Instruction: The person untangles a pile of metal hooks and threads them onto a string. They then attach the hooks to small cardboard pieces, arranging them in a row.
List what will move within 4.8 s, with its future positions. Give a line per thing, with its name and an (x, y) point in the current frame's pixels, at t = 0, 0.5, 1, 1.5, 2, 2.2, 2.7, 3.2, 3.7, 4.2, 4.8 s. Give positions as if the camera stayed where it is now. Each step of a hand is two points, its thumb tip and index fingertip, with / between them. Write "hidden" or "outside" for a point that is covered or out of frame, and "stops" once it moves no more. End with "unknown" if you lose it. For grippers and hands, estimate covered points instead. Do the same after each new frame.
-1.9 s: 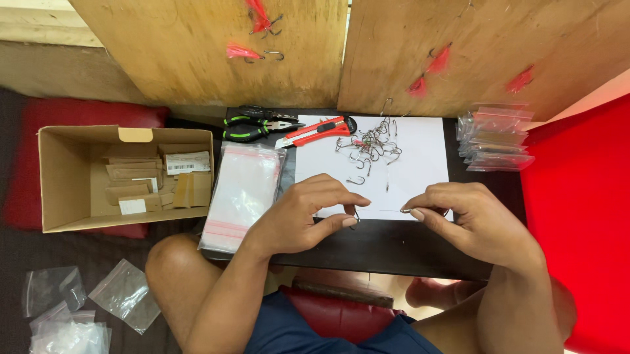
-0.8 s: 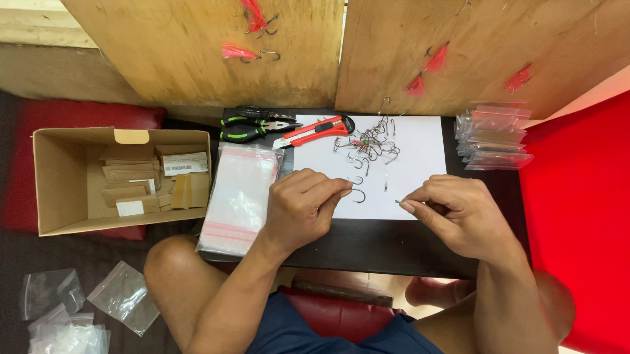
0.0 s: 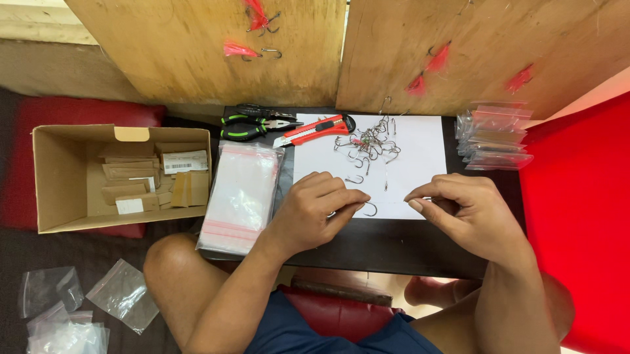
fishing line with metal hooks: (397, 202) (397, 201) (390, 192) (382, 197) (390, 205) (389, 205) (388, 207) (396, 200) (392, 201) (383, 204) (388, 202)
left hand: (360, 200)/(365, 200) (354, 192)/(359, 198) (353, 186)/(356, 187) (375, 205)/(377, 178) (365, 210)/(367, 210) (363, 208)/(362, 211) (366, 202)/(364, 208) (360, 199)/(373, 192) (363, 209)/(368, 181) (372, 201)/(370, 211) (363, 195)/(357, 203)
right hand: (413, 202)/(408, 203) (412, 202)/(412, 207) (400, 191)/(394, 198) (389, 201)/(385, 200) (404, 202)/(389, 197) (396, 203)/(386, 199) (395, 209)/(390, 212) (409, 199)/(401, 199) (401, 205)/(395, 206) (391, 207)/(383, 204) (398, 204)/(390, 202)

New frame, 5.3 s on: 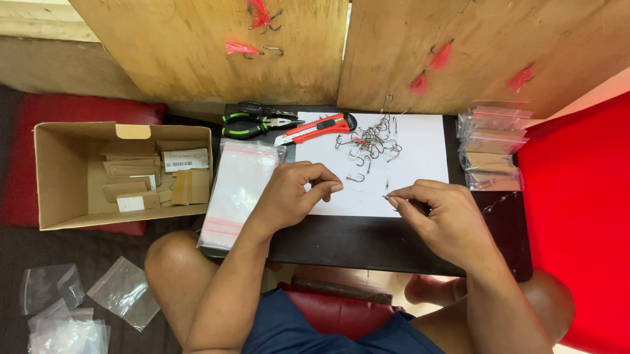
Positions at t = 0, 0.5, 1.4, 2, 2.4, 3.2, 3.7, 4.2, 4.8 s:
fishing line with metal hooks: (386, 198) (391, 204) (376, 204) (368, 208) (364, 227) stops
cardboard piece with barcode label: (185, 160) (185, 160) (185, 160) (185, 160) (185, 160) (185, 160) (185, 160) (200, 168) (154, 185)
left hand: (340, 182)/(341, 186) (335, 193)/(337, 197) (320, 181)/(325, 175) (320, 176)/(322, 170) (299, 170)/(302, 162) (216, 125)/(219, 126) (227, 140)/(225, 140) (195, 146)/(196, 150) (164, 166)/(166, 156)
right hand: (395, 200)/(387, 199) (396, 201)/(388, 200) (393, 197)/(386, 190) (393, 190)/(388, 181) (396, 184)/(391, 177) (290, 156)/(285, 150) (275, 183)/(278, 179) (326, 193)/(323, 185) (357, 210)/(351, 203)

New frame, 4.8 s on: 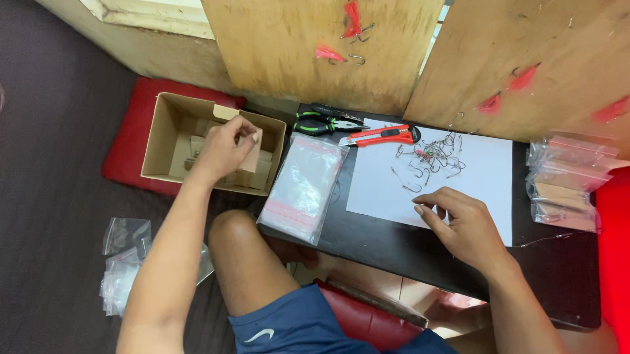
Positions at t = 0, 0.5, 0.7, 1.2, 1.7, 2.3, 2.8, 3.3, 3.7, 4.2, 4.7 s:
fishing line with metal hooks: (455, 198) (455, 198) (455, 198) (455, 198) (455, 198) (455, 198) (455, 198) (455, 198) (524, 227) (541, 234) (460, 211)
brown cardboard piece with tape strip: hidden hidden hidden hidden hidden (365, 152) (429, 155) (415, 181) (447, 224) (449, 203) (434, 181)
cardboard piece with barcode label: (249, 149) (220, 134) (220, 134) (220, 134) hidden hidden hidden hidden hidden hidden hidden
left hand: (251, 140)/(254, 133) (256, 159)/(260, 156) (256, 159)/(265, 159) (269, 162)/(274, 159) (252, 156)/(254, 157) (367, 169)/(367, 154) (416, 165)/(414, 163) (404, 190)/(396, 187) (425, 228)/(431, 224) (426, 208)/(414, 202) (421, 184)/(420, 180)
right hand: (421, 208)/(415, 201) (410, 200)/(406, 197) (408, 198)/(404, 194) (404, 200)/(401, 197) (413, 200)/(409, 194) (430, 187)/(427, 176) (449, 178)/(449, 169) (538, 202)/(539, 196) (577, 240)/(566, 237) (555, 224)/(560, 219) (464, 195)/(461, 174)

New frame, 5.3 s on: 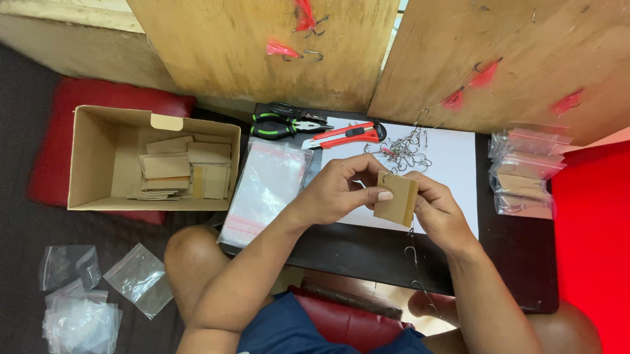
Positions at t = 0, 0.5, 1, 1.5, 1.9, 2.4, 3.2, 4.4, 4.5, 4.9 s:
fishing line with metal hooks: (411, 250) (396, 262) (394, 265) (410, 259) (434, 271) (395, 218) (421, 199) (412, 207) (415, 207) (429, 210)
brown cardboard piece with tape strip: (396, 199) (397, 183) (395, 177) (389, 161) (401, 177) (377, 217) (396, 205) (388, 210) (390, 213) (403, 221)
left hand: (387, 195)/(388, 184) (390, 178)/(391, 147) (388, 169)/(383, 148) (376, 155)/(366, 141) (384, 175)/(376, 164) (387, 214)/(392, 204) (388, 205)/(392, 194) (381, 211)/(379, 202) (382, 216)/(381, 206) (395, 230)/(403, 206)
right hand: (410, 188)/(393, 194) (403, 194)/(390, 197) (391, 198)/(386, 211) (396, 198)/(388, 201) (421, 187)/(418, 185) (418, 204)/(399, 199) (425, 192)/(426, 192) (424, 197)/(422, 201) (424, 197)/(421, 200) (430, 201)/(424, 199)

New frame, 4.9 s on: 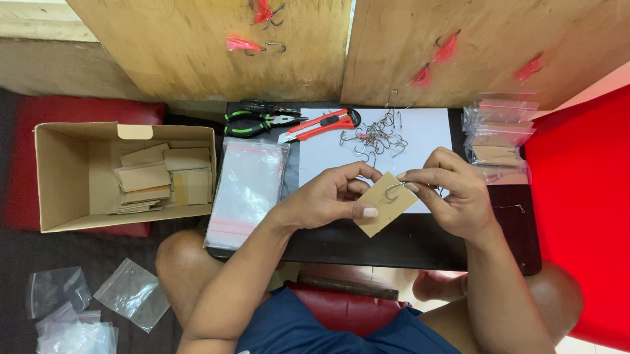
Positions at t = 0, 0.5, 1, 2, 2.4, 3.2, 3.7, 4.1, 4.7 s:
fishing line with metal hooks: (395, 190) (394, 182) (395, 175) (381, 164) (368, 155) (381, 160) (382, 175) (388, 171) (389, 181)
brown cardboard piece with tape strip: (384, 205) (385, 197) (383, 190) (367, 181) (365, 176) (374, 181) (369, 192) (380, 188) (365, 179)
left hand: (377, 215)/(383, 190) (379, 204)/(379, 188) (376, 193)/(373, 178) (364, 168)/(362, 163) (361, 164)/(352, 164) (372, 170)/(372, 153) (374, 182)/(380, 151) (372, 193)/(376, 150) (361, 184)/(361, 142)
right hand: (408, 182)/(402, 181) (407, 174)/(402, 170) (411, 168)/(405, 165) (398, 168)/(386, 161) (386, 173)/(374, 155) (393, 167)/(390, 166) (398, 178)/(391, 166) (400, 170)/(399, 169) (404, 175)/(403, 180)

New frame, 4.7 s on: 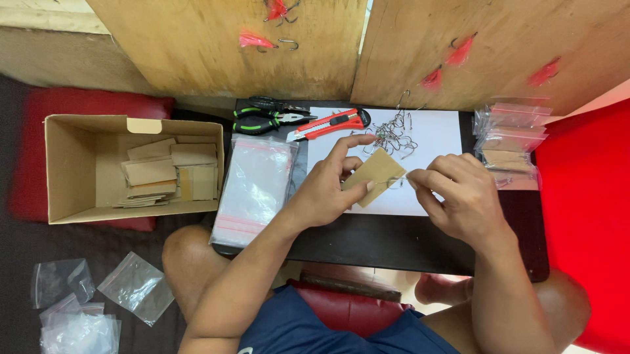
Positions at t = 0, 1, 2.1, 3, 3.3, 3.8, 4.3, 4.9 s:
fishing line with metal hooks: (398, 181) (392, 181) (395, 169) (386, 167) (382, 165) (372, 164) (363, 161) (382, 176)
brown cardboard piece with tape strip: (374, 178) (383, 198) (385, 184) (377, 185) (375, 184) (373, 174) (364, 168) (373, 177)
left hand: (370, 184)/(371, 141) (379, 205)/(381, 150) (378, 189)/(381, 167) (382, 171)/(380, 161) (379, 168)/(375, 164) (370, 157)/(366, 157) (361, 152)/(352, 155) (334, 141)/(367, 138)
right hand: (414, 175)/(413, 180) (410, 176)/(407, 184) (413, 167)/(402, 159) (395, 165)/(392, 167) (394, 164)/(388, 169) (386, 171)/(376, 162) (378, 174)/(379, 158) (393, 178)/(388, 175)

